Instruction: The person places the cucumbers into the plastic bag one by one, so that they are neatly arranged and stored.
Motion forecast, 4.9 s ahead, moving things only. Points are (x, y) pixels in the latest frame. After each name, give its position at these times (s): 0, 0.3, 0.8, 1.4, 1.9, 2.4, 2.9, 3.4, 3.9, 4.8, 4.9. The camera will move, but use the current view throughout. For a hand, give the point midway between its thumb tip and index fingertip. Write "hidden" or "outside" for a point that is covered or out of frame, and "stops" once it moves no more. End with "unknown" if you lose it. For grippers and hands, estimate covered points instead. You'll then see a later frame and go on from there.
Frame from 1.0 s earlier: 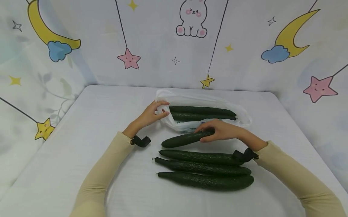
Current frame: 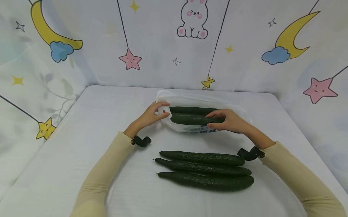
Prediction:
dark green cucumber: (206, 121) (206, 118) (206, 113) (205, 110) (205, 108) (203, 106) (202, 105) (201, 104) stops
right hand: (209, 123) (210, 119) (210, 114) (208, 111) (206, 108) (206, 106) (204, 105) (201, 104) stops

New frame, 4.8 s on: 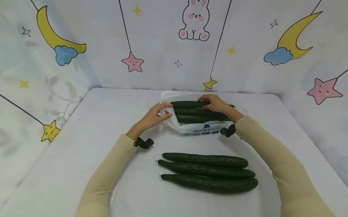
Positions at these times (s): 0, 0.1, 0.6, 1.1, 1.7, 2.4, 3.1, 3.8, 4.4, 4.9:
right hand: (201, 104) (201, 104) (202, 104) (201, 106) (200, 107) (200, 109) (202, 111) (203, 113) (204, 117) (203, 124)

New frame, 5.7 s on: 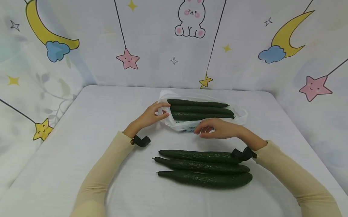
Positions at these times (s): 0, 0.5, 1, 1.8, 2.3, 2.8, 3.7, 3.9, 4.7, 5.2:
dark green cucumber: (201, 156) (201, 156) (201, 156) (201, 156) (202, 155) (203, 153) (202, 146) (203, 144) (207, 132) (210, 125)
right hand: (199, 135) (200, 146) (204, 155) (205, 157) (205, 157) (205, 156) (205, 146) (206, 144) (210, 133) (214, 125)

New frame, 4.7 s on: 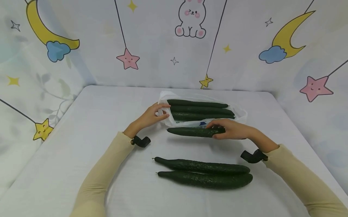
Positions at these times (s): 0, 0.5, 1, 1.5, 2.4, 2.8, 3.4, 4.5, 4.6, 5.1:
dark green cucumber: (208, 133) (210, 125) (211, 120) (209, 115) (205, 111) (202, 108) (200, 106) (197, 103) stops
right hand: (211, 133) (214, 126) (216, 122) (216, 117) (209, 110) (207, 109) (202, 106) (197, 103) stops

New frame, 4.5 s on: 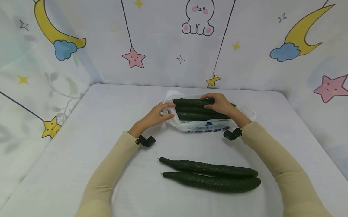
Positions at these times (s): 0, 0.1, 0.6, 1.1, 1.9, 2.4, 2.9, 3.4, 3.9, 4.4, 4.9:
right hand: (204, 103) (204, 103) (206, 103) (210, 103) (212, 104) (212, 108) (210, 116) (210, 124) (210, 131) (211, 140) (212, 151)

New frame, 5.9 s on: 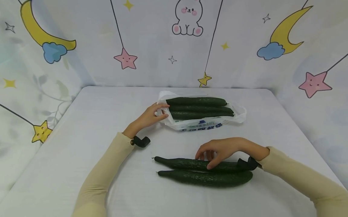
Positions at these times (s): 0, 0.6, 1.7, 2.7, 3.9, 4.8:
dark green cucumber with a thin neck: (202, 165) (202, 165) (203, 163) (203, 151) (205, 129) (209, 115)
right hand: (203, 165) (203, 167) (204, 164) (207, 152) (212, 129) (217, 116)

